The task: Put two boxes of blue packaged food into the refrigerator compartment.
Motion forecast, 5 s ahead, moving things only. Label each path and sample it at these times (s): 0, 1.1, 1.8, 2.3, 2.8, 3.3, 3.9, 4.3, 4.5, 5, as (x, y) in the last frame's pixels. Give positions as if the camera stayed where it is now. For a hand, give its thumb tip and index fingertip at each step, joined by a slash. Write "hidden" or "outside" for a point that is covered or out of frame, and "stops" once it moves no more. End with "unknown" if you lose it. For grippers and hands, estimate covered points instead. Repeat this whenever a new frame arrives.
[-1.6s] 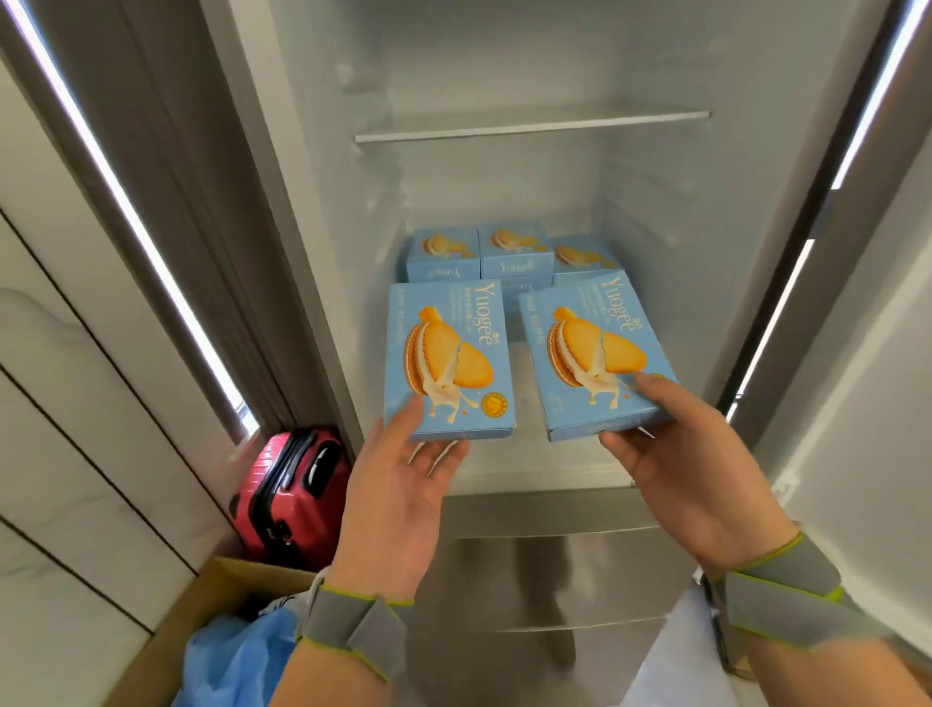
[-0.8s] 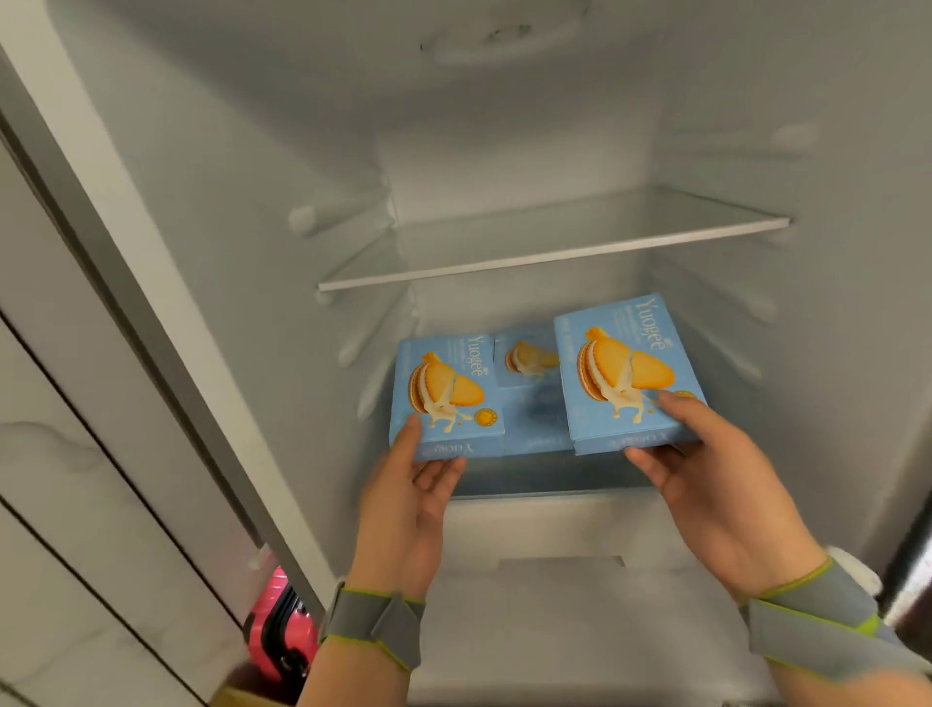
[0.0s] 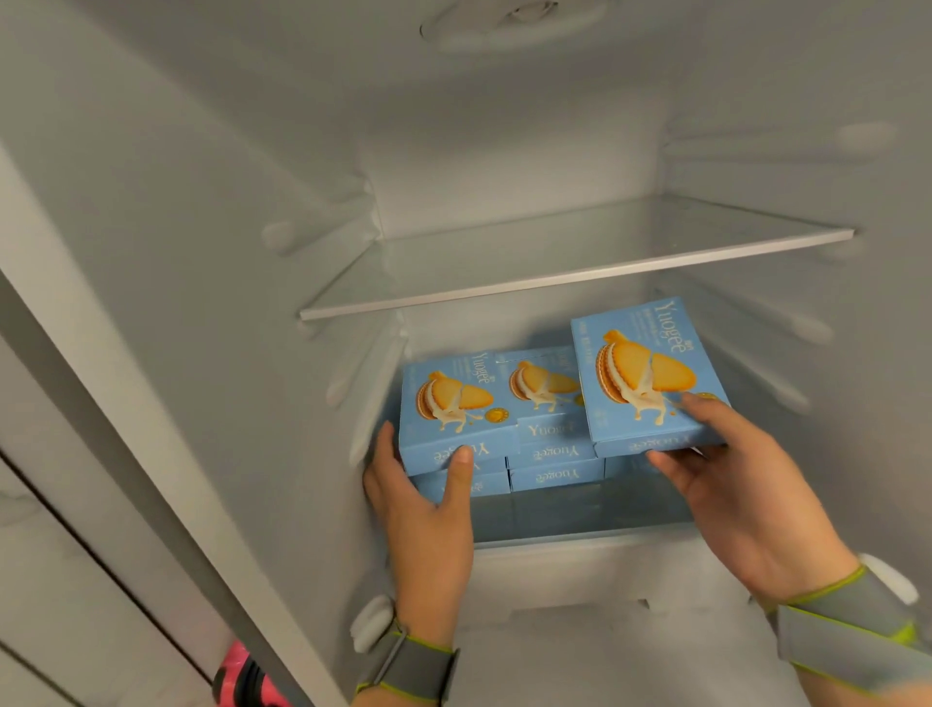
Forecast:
light blue Yuogee biscuit box: (454, 408) (452, 379) stops
left hand: (464, 448)/(387, 421) (437, 396)/(409, 389) (449, 392)/(414, 388) (451, 392)/(415, 388) (451, 415)/(406, 394) (517, 495)/(468, 462) (548, 622)/(499, 559) outside outside unknown
right hand: (683, 401)/(665, 389) (704, 387)/(697, 377) (689, 392)/(702, 371) (684, 388)/(688, 371) (697, 419)/(703, 393) (706, 467)/(712, 433) (741, 598)/(741, 544) outside outside unknown

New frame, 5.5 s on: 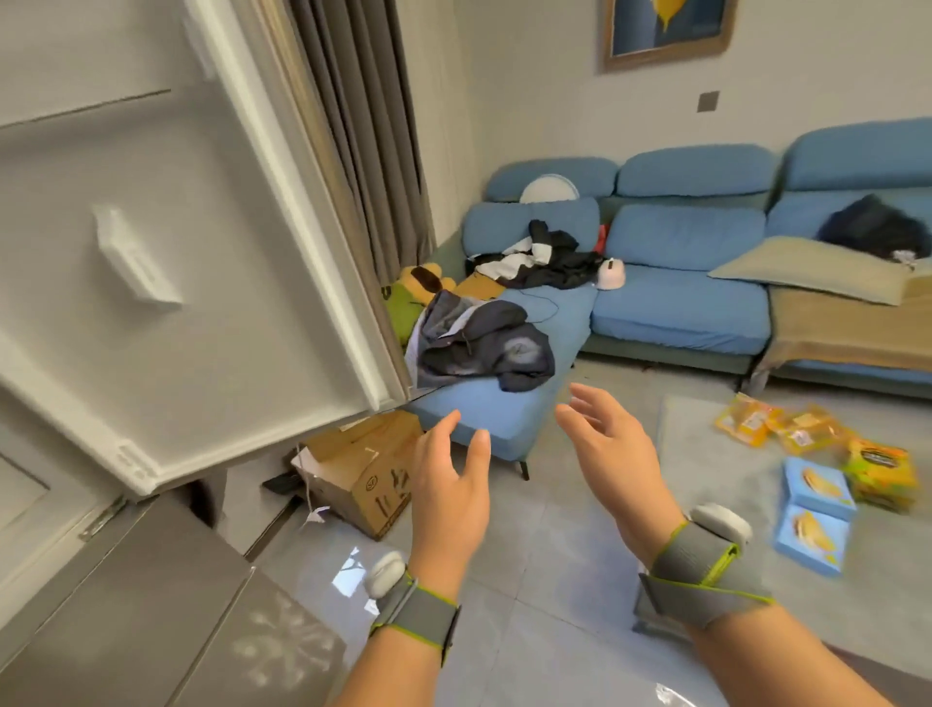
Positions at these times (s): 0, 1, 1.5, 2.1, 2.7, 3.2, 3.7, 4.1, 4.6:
light blue Yuogee biscuit box: (818, 487) (818, 487) (818, 487) (818, 487) (818, 487) (822, 486) (813, 496) (786, 504) (800, 428)
light blue Yuogee biscuit box: (813, 536) (813, 536) (813, 536) (813, 536) (813, 536) (815, 537) (829, 554) (867, 538) (903, 441)
left hand: (479, 430)/(459, 408) (743, 334)/(724, 325) (795, 342)/(781, 336) (862, 391)/(840, 392) (828, 464)/(815, 482) (821, 487)/(801, 505) (804, 503)/(799, 512) (779, 505)/(778, 513) (796, 428)/(786, 437)
right hand: (561, 407)/(565, 385) (835, 327)/(845, 320) (895, 337)/(902, 335) outside (890, 504)/(883, 514) (832, 544)/(834, 554) (841, 552)/(839, 571) (878, 542)/(885, 547) (920, 447)/(928, 449)

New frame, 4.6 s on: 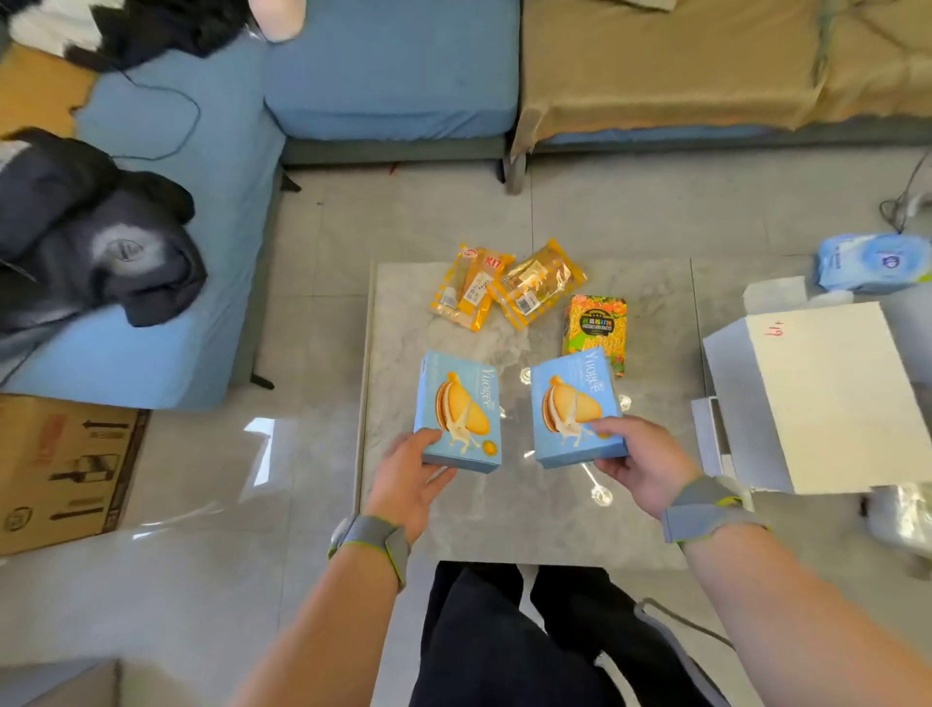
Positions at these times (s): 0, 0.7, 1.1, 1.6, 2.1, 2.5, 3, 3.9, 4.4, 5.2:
light blue Yuogee biscuit box: (459, 411) (342, 302) outside hidden hidden hidden hidden hidden hidden hidden
light blue Yuogee biscuit box: (577, 407) (533, 264) (121, 388) hidden hidden hidden hidden hidden hidden hidden
left hand: (439, 439)/(438, 437) (303, 394)/(326, 372) outside unknown
right hand: (588, 430)/(598, 427) (586, 293)/(582, 282) (178, 461)/(184, 428) unknown

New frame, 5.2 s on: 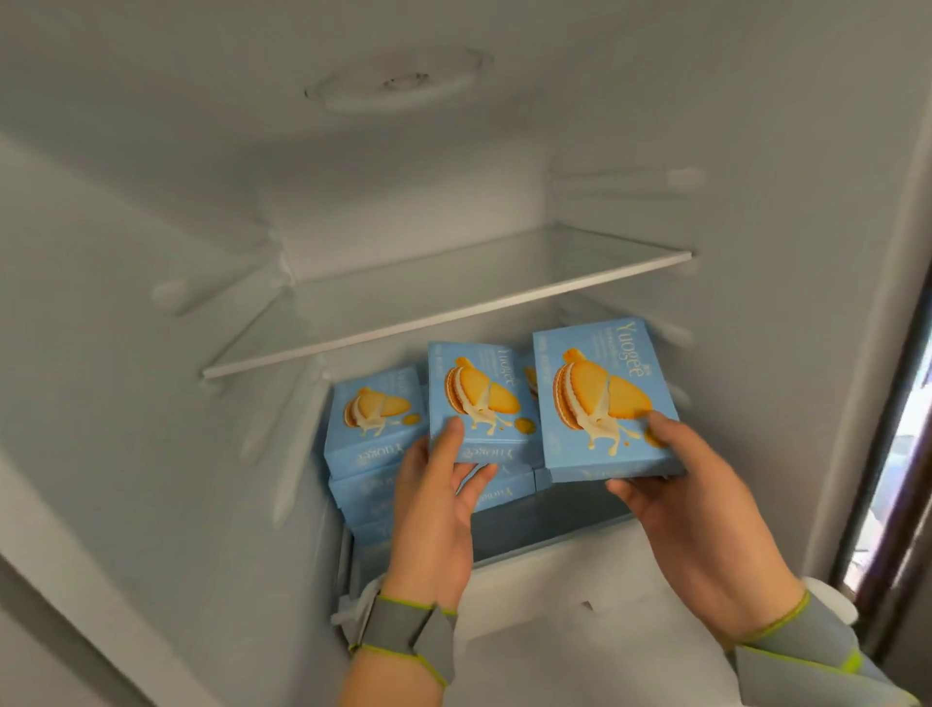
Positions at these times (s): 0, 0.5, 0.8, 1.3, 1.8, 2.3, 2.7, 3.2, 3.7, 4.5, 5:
light blue Yuogee biscuit box: (604, 399) (593, 389) (587, 388) (583, 389) (575, 388) (564, 373) stops
left hand: (460, 427)/(464, 417) (466, 452)/(480, 479) (477, 429)/(469, 442) (500, 449)/(468, 400) (481, 431)/(443, 390) (476, 438)/(431, 403) (476, 433)/(432, 405) (475, 445)/(436, 417) (527, 570)/(474, 531) outside outside
right hand: (649, 421)/(622, 415) (635, 400)/(622, 391) (627, 393)/(620, 376) (622, 390)/(618, 370) (618, 387)/(610, 370) (599, 386)/(601, 360) (594, 381)/(605, 355) (600, 418)/(614, 383) (612, 519)/(619, 473) outside outside

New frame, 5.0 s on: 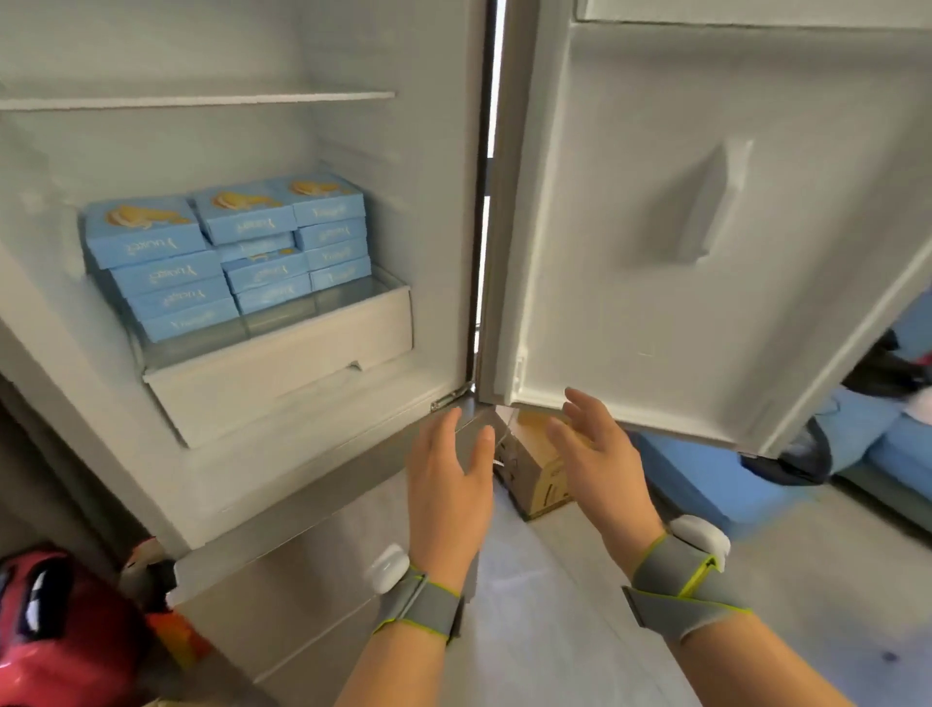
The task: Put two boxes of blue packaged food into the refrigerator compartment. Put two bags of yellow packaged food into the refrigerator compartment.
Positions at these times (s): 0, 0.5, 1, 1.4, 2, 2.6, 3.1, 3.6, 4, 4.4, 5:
left hand: (485, 430)/(459, 405) outside outside outside outside outside outside outside outside outside outside
right hand: (553, 417)/(567, 383) outside outside outside outside outside outside outside outside outside outside

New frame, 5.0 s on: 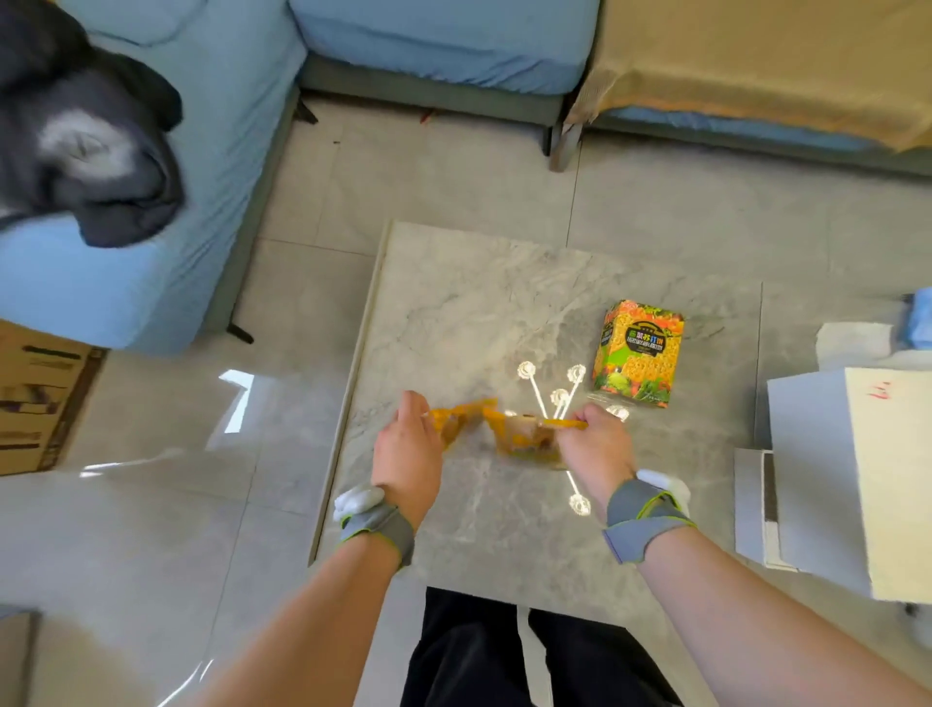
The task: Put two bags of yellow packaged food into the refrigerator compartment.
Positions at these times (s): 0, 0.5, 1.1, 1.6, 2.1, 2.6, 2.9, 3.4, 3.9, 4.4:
yellow clear snack bag: (456, 420) (410, 586) outside hidden hidden hidden hidden hidden hidden hidden
yellow clear snack bag: (527, 434) (500, 483) outside hidden hidden hidden hidden hidden hidden hidden
left hand: (422, 422)/(426, 416) (363, 593)/(370, 612) unknown
right hand: (564, 439)/(563, 437) (528, 482)/(534, 500) outside unknown

